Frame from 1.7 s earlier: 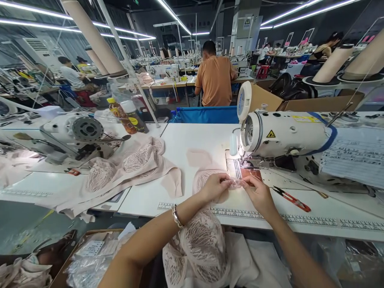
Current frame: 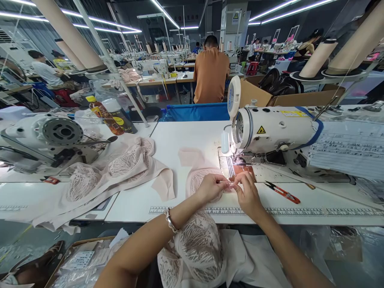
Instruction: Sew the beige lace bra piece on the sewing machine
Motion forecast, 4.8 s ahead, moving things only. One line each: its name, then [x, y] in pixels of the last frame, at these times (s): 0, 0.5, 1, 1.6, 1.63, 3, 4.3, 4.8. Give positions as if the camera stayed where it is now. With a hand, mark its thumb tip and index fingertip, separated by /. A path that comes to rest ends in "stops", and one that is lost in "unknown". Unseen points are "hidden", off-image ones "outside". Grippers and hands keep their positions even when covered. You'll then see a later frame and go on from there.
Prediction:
beige lace bra piece: [202, 210] [202, 209] [202, 209] [203, 210] [203, 210] [202, 213] [203, 210] [242, 209]
left hand: [231, 183]/[229, 188] [229, 180]/[228, 188] [229, 181]/[228, 188] [230, 181]/[230, 189] [230, 180]/[230, 189] [230, 192]/[236, 197] [222, 190]/[236, 185] [231, 195]/[234, 178]
right hand: [235, 181]/[236, 186] [238, 179]/[240, 181] [234, 179]/[234, 186] [238, 179]/[239, 183] [236, 180]/[237, 184] [262, 182]/[265, 189] [235, 221]/[237, 224] [261, 198]/[266, 203]

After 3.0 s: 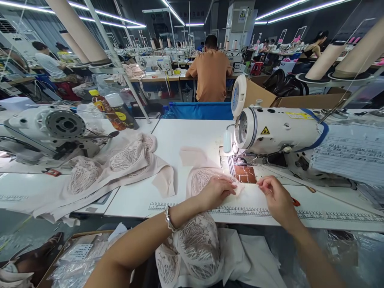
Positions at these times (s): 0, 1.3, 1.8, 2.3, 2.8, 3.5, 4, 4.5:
beige lace bra piece: [201, 211] [201, 209] [239, 208] [254, 200] [251, 204] [251, 204] stops
left hand: [230, 192]/[236, 197] [222, 189]/[237, 185] [231, 194]/[234, 178] [238, 182]/[235, 180] [242, 190]/[236, 175] [241, 187]/[237, 169] [240, 185]/[235, 168] [237, 187]/[241, 178]
right hand: [263, 183]/[266, 190] [234, 221]/[236, 224] [261, 199]/[266, 204] [241, 167]/[245, 173] [242, 169]/[243, 175] [242, 175]/[235, 169] [241, 173]/[235, 167] [243, 172]/[237, 168]

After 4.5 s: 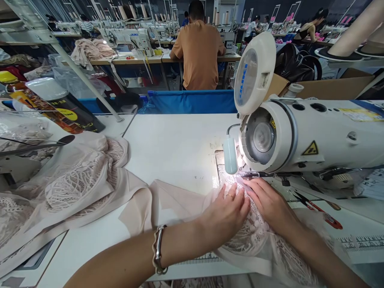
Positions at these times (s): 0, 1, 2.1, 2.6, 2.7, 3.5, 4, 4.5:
beige lace bra piece: [267, 236] [242, 217] [240, 218] [241, 222] [243, 225] [246, 212] [245, 208] [246, 205]
left hand: [243, 213]/[247, 197] [235, 198]/[229, 195] [233, 198]/[230, 195] [236, 200]/[231, 194] [238, 199]/[233, 194] [242, 203]/[234, 205] [244, 204]/[232, 200] [245, 208]/[234, 192]
right hand: [250, 190]/[242, 183] [265, 187]/[263, 187] unknown

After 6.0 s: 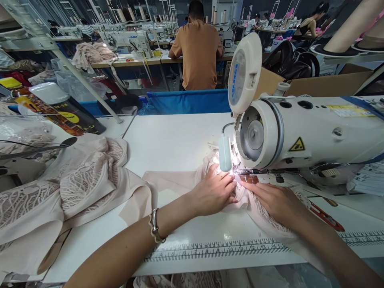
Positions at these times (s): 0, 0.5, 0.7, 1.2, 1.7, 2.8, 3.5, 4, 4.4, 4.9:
beige lace bra piece: [242, 196] [241, 189] [239, 187] [236, 184] [233, 182] [236, 186] [230, 184] [227, 181] [221, 176] [216, 171]
left hand: [239, 196]/[233, 187] [237, 192]/[232, 183] [236, 191]/[231, 181] [223, 183]/[232, 183] [219, 174]/[225, 178] [235, 197]/[236, 180] [221, 178]/[231, 175] [239, 196]/[232, 198] [236, 191]/[233, 189] [224, 182]/[226, 190]
right hand: [261, 193]/[239, 182] [254, 184]/[239, 178] [255, 185]/[238, 178] [257, 185]/[240, 178] [254, 182]/[244, 179] [256, 182]/[240, 179] [251, 183]/[237, 177] stops

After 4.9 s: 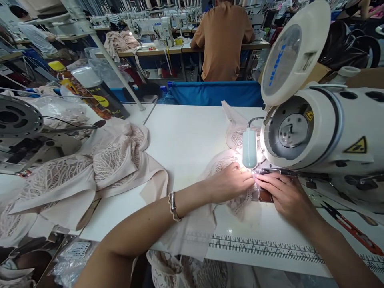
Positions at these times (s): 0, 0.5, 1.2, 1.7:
left hand: [242, 179]/[242, 187] [243, 180]/[246, 184] [246, 180]/[247, 178] [246, 182]/[242, 191]

